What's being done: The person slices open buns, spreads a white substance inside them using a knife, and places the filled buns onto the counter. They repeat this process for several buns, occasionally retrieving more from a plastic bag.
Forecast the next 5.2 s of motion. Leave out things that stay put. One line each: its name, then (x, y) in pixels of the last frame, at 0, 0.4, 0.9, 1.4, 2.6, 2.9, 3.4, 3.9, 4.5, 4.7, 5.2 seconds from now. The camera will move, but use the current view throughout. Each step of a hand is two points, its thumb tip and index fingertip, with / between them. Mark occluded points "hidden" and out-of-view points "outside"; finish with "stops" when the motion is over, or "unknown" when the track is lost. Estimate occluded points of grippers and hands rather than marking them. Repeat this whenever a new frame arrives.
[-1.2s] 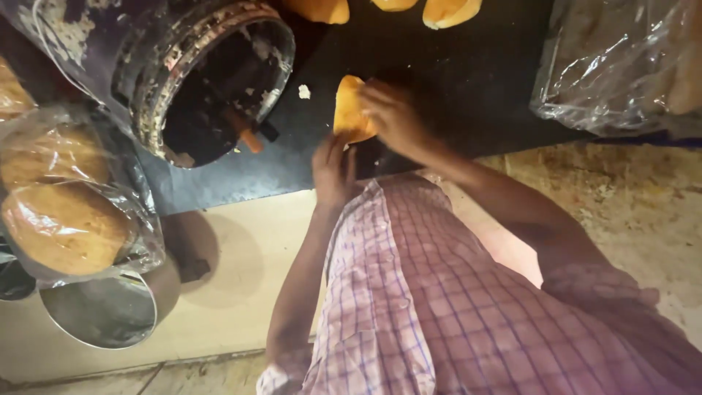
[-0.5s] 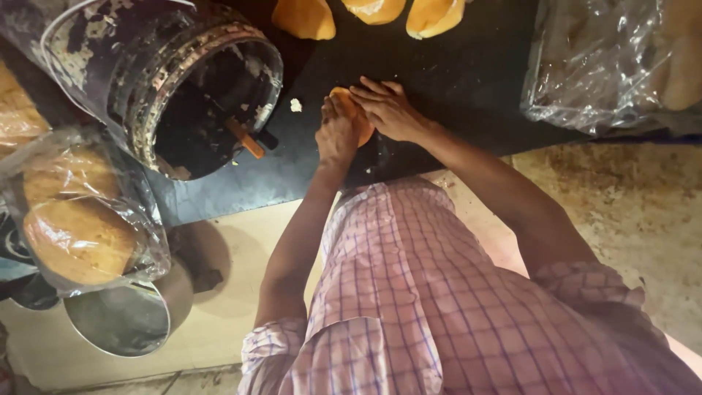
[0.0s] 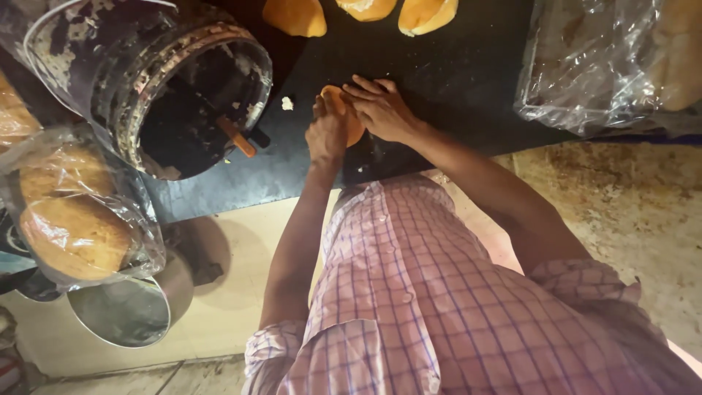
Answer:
golden bun: (344, 115) (344, 117) (347, 115) (342, 113) (339, 112) (345, 94) (345, 94) (345, 94) (345, 94) (345, 94) (347, 131)
long knife with orange handle: (219, 118) (219, 118) (219, 118) (219, 118) (219, 118) hidden hidden hidden (242, 107) (291, 121) (417, 163)
left hand: (340, 112)/(327, 93) (341, 114)/(331, 88) (354, 111)/(336, 89) (333, 109)/(331, 90) (344, 121)/(318, 85) (317, 165)/(307, 151) (149, 166)/(122, 155) (137, 154)/(108, 140) (154, 158)/(111, 152) (249, 166)/(222, 161) (341, 146)/(333, 124)
right hand: (360, 111)/(346, 96) (358, 112)/(348, 95) (360, 113)/(348, 99) (359, 109)/(344, 90) (350, 114)/(346, 105) (264, 138)/(249, 118) (228, 94)/(223, 77) (215, 87)/(192, 75) (273, 120)/(259, 103) (341, 145)/(329, 125) (467, 205)/(460, 180)

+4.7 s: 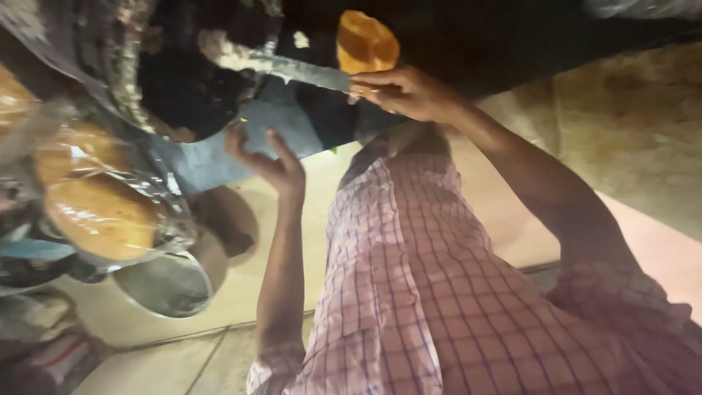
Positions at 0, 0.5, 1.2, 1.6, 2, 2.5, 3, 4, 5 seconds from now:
golden bun: (366, 44) (369, 86) (367, 83) (360, 79) (361, 78) (354, 75) (357, 68) outside outside
long knife with orange handle: (313, 75) (453, 111) (448, 117) (429, 124) (476, 130) (519, 93) (533, 78) (612, 69) outside
left hand: (270, 132)/(240, 128) (366, 105)/(355, 80) (365, 105)/(337, 82) (363, 103)/(335, 79) (366, 98)/(343, 75) (371, 101)/(355, 71) (379, 76)/(350, 58) (426, 68)/(432, 40) (394, 87)/(395, 65)
right hand: (370, 100)/(354, 79) (514, 159)/(505, 132) (496, 158)/(485, 134) (476, 158)/(464, 142) (558, 166)/(533, 153) (565, 162)/(565, 134) (562, 167)/(575, 132) (570, 171)/(608, 140) outside

